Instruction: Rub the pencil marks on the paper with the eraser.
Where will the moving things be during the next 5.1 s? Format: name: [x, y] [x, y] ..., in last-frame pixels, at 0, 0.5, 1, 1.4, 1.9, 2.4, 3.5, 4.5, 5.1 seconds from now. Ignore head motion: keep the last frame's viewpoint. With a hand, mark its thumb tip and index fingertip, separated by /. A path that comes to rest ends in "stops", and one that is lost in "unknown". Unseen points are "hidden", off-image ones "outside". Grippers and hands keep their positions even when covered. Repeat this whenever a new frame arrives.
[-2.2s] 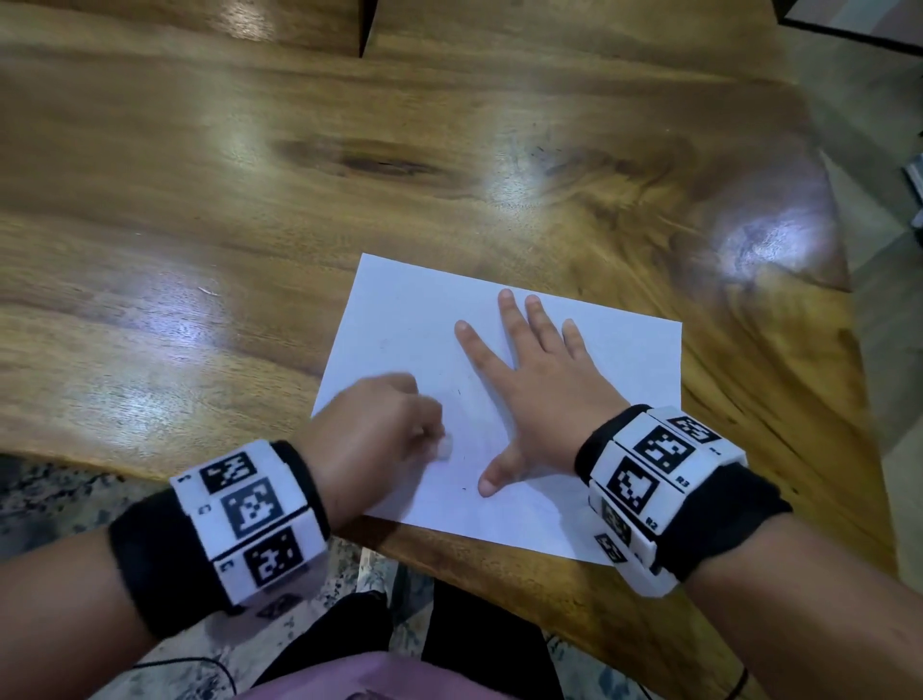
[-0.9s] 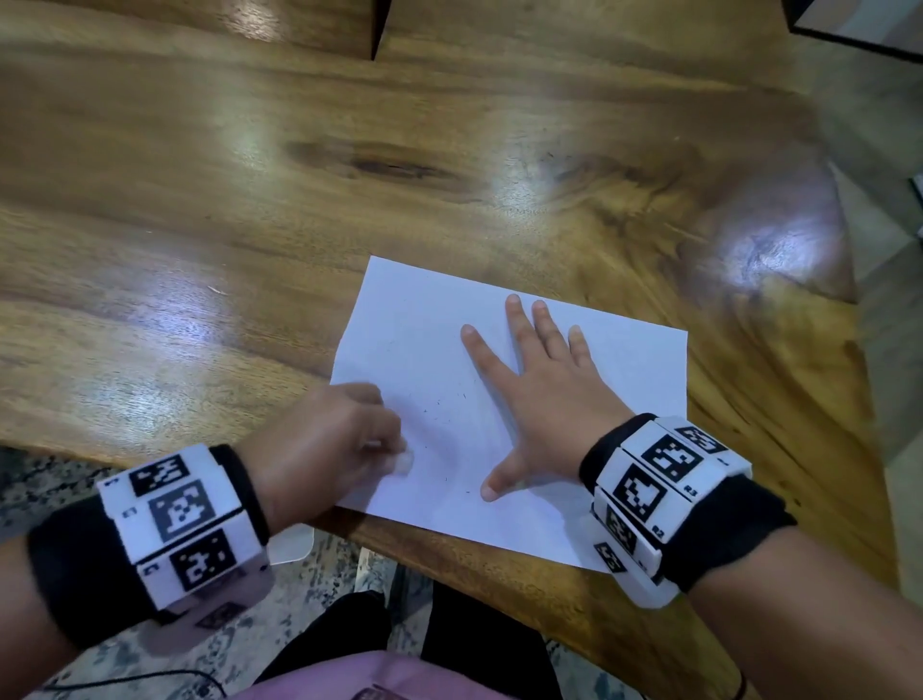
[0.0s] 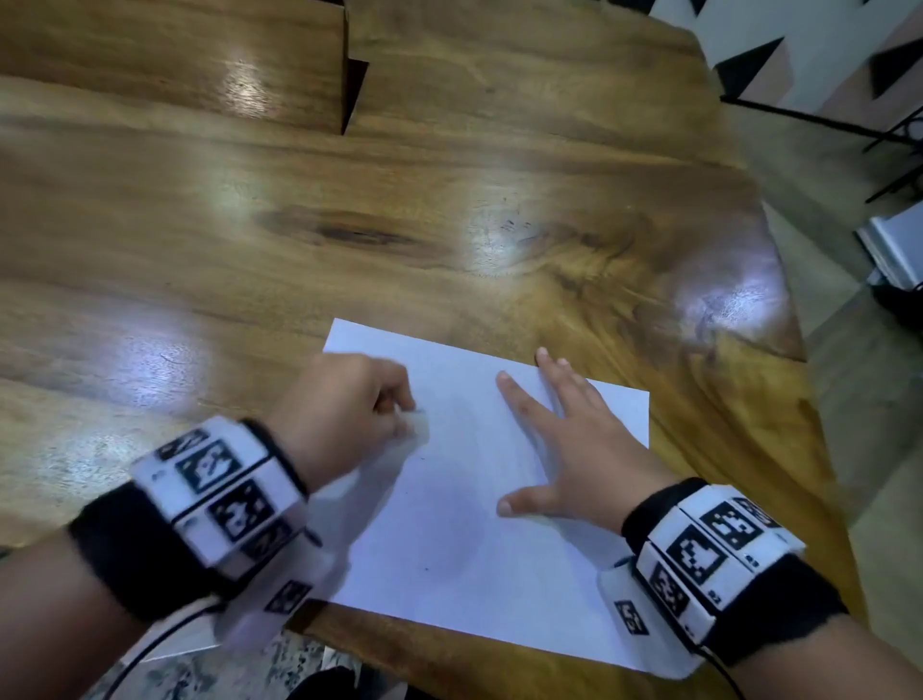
small white eraser: [415, 424] [466, 449] [459, 386] [455, 412] [458, 411] [473, 426] [434, 422] [440, 524] [448, 479]
left hand: [420, 415]/[417, 409] [478, 436]/[466, 432] [472, 374]/[466, 370] [465, 401]/[462, 393] [475, 408]/[467, 399] [486, 417]/[473, 415] [453, 406]/[443, 397] [452, 508]/[447, 513] [464, 470]/[448, 469]
right hand: [490, 509]/[498, 361] [479, 505]/[493, 360] [480, 505]/[494, 359] [480, 506]/[493, 361] [497, 523]/[497, 366] [487, 521]/[500, 368] [487, 535]/[471, 391] stops

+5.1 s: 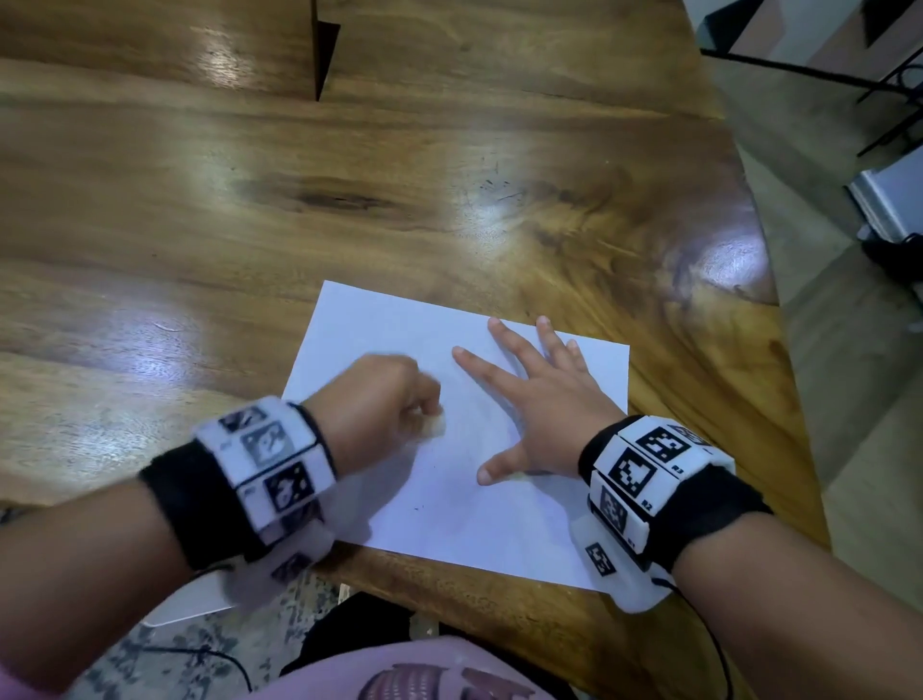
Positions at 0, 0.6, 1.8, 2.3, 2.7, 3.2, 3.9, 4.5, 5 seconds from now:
small white eraser: [434, 426] [442, 494] [425, 519] [405, 395] [419, 467] [464, 391] [470, 508] [483, 414] [483, 385]
left hand: [449, 416]/[434, 417] [449, 478]/[448, 488] [432, 504]/[426, 518] [419, 383]/[411, 377] [430, 463]/[423, 459] [475, 376]/[469, 377] [471, 490]/[475, 500] [497, 400]/[484, 400] [488, 374]/[489, 374]
right hand: [473, 476]/[454, 344] [473, 476]/[454, 344] [472, 475]/[453, 343] [497, 499]/[485, 355] [498, 498]/[483, 357] [498, 500]/[484, 357] [496, 496]/[519, 336] [496, 482]/[519, 334] [496, 482]/[519, 334]

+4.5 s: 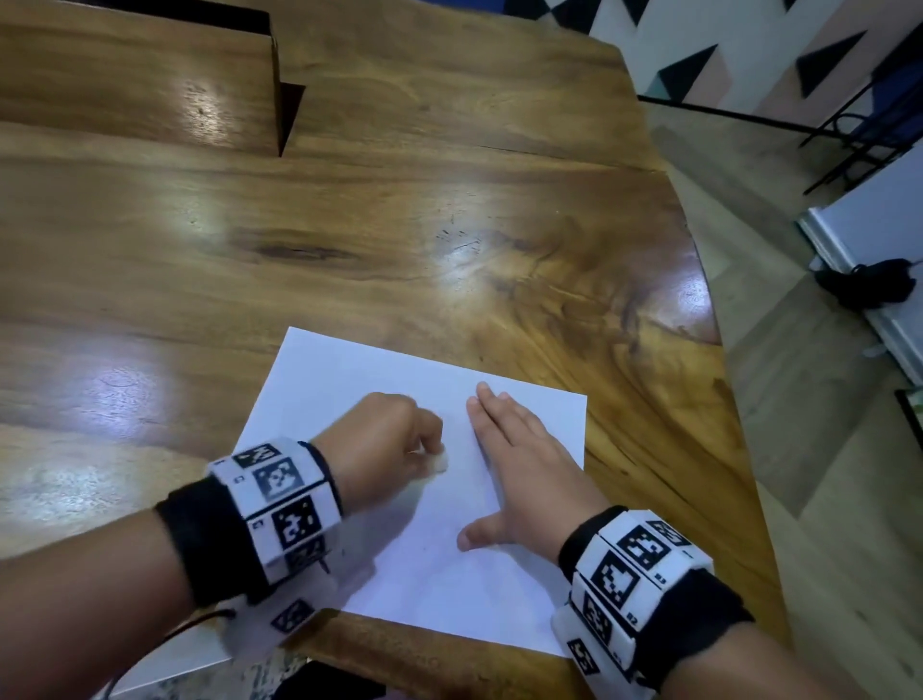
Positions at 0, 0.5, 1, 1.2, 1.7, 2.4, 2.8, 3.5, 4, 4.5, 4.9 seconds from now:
small white eraser: [436, 463] [436, 433] [430, 395] [440, 507] [448, 463] [450, 462] [447, 473] [480, 423] [472, 381] [496, 426] [473, 391]
left hand: [449, 449]/[436, 449] [441, 422]/[443, 421] [440, 383]/[436, 379] [449, 492]/[441, 506] [460, 447]/[455, 443] [457, 446]/[451, 449] [456, 457]/[457, 447] [484, 411]/[479, 405] [484, 376]/[478, 369] [501, 414]/[503, 407] [478, 384]/[480, 378]
right hand: [449, 533]/[471, 381] [449, 533]/[471, 381] [449, 534]/[471, 381] [449, 534]/[471, 381] [449, 533]/[471, 380] [449, 533]/[471, 380] [482, 532]/[510, 381] stops

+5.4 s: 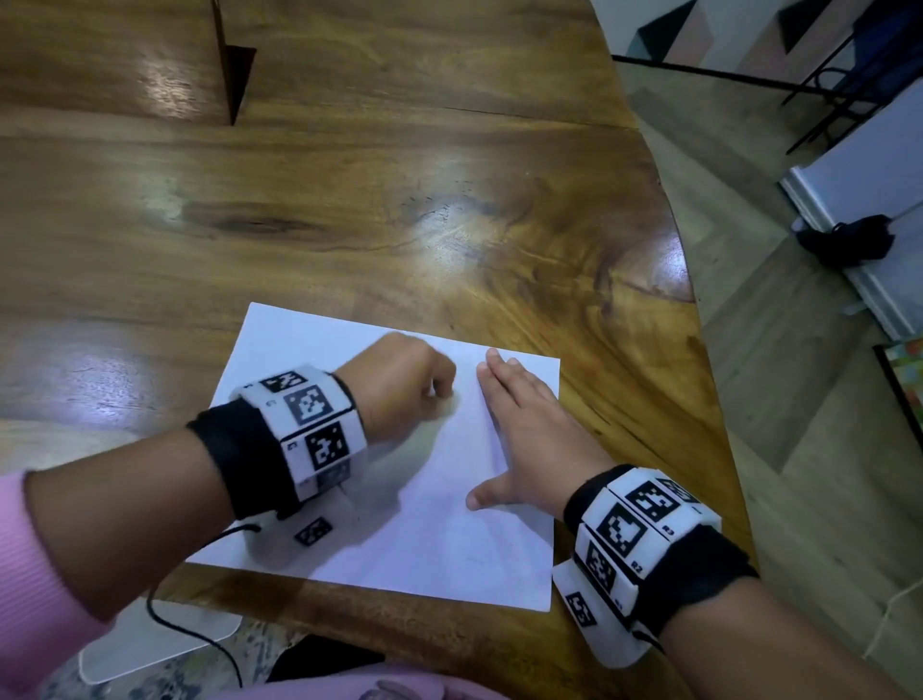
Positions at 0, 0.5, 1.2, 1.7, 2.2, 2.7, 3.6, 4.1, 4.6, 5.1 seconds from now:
small white eraser: [446, 406] [422, 483] [414, 541] [400, 538] [407, 471] [384, 531] [417, 561] [430, 522] [461, 356] [485, 399]
left hand: [450, 398]/[445, 395] [423, 466]/[432, 467] [412, 535]/[413, 547] [400, 516]/[408, 526] [414, 461]/[419, 461] [383, 527]/[381, 539] [412, 541]/[423, 554] [433, 509]/[433, 521] [468, 349]/[464, 341] [491, 387]/[488, 384]
right hand: [458, 498]/[479, 350] [458, 502]/[480, 353] [458, 499]/[481, 353] [458, 502]/[479, 354] [457, 503]/[480, 355] [456, 504]/[480, 357] [456, 501]/[481, 354] [463, 501]/[493, 353] [488, 494]/[525, 351] [489, 495]/[525, 352]

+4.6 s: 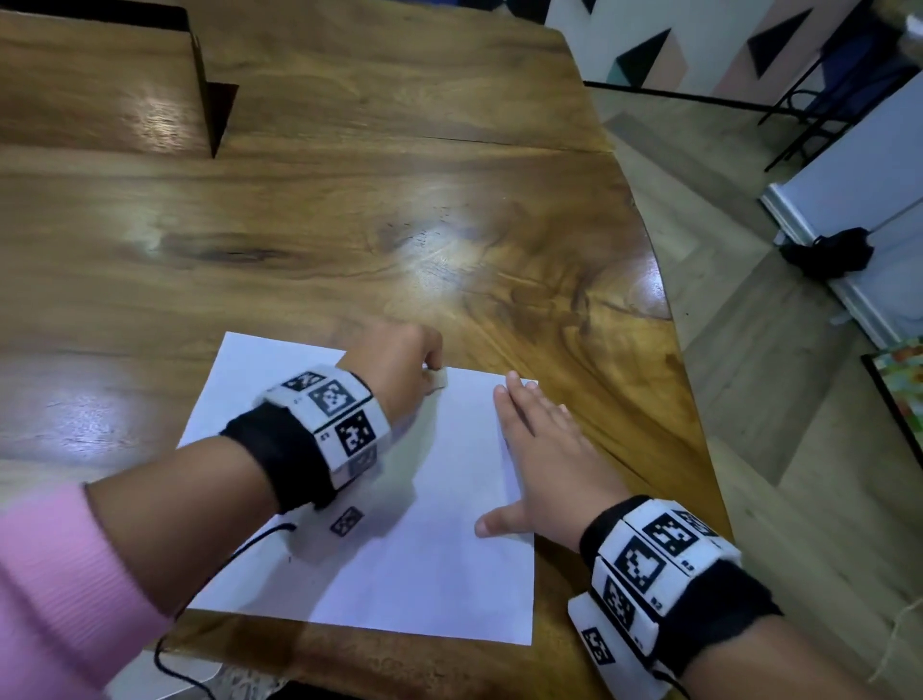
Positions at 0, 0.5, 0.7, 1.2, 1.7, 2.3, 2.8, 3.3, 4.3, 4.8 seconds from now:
small white eraser: [437, 380] [462, 423] [468, 427] [471, 401] [458, 400] [436, 515] [440, 489] [432, 464] [384, 590] [423, 584]
left hand: [443, 372]/[440, 364] [467, 409]/[465, 406] [477, 416]/[470, 413] [471, 394]/[475, 387] [458, 394]/[459, 390] [437, 497]/[443, 503] [439, 463]/[448, 466] [440, 446]/[438, 455] [380, 574]/[385, 590] [428, 560]/[434, 569]

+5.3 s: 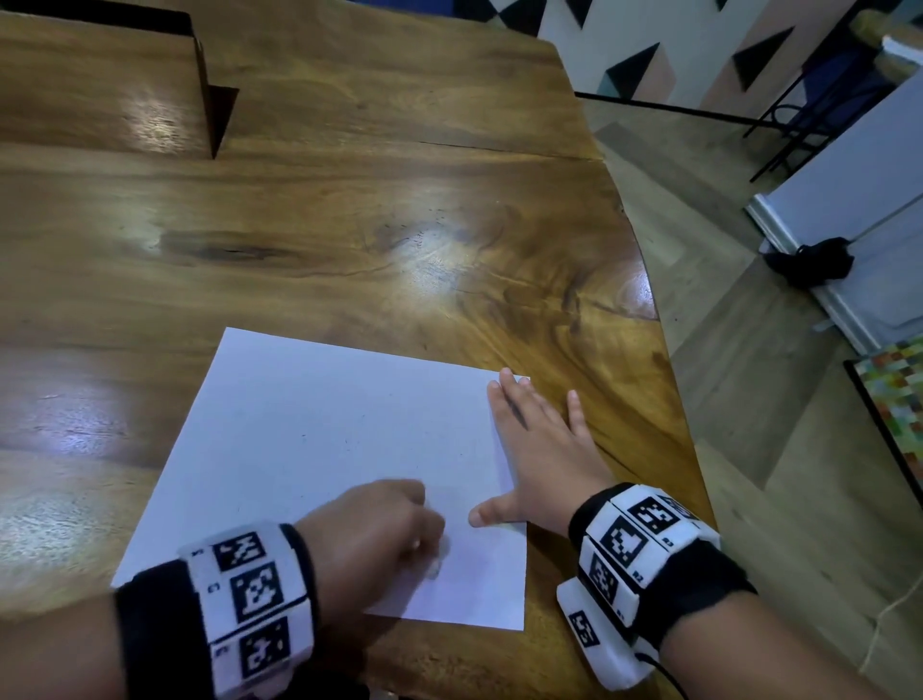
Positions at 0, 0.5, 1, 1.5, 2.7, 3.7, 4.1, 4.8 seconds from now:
small white eraser: [431, 567] [392, 492] [443, 513] [437, 541] [460, 395] [471, 389] [464, 404] [474, 499]
left hand: [439, 543]/[440, 547] [384, 491]/[382, 497] [448, 495]/[448, 505] [429, 518]/[444, 529] [471, 384]/[465, 373] [475, 380]/[477, 372] [469, 394]/[471, 386] [485, 474]/[487, 474]
right hand: [460, 513]/[493, 373] [460, 512]/[493, 371] [460, 509]/[493, 369] [461, 509]/[495, 369] [488, 522]/[504, 369] [473, 528]/[506, 374] stops

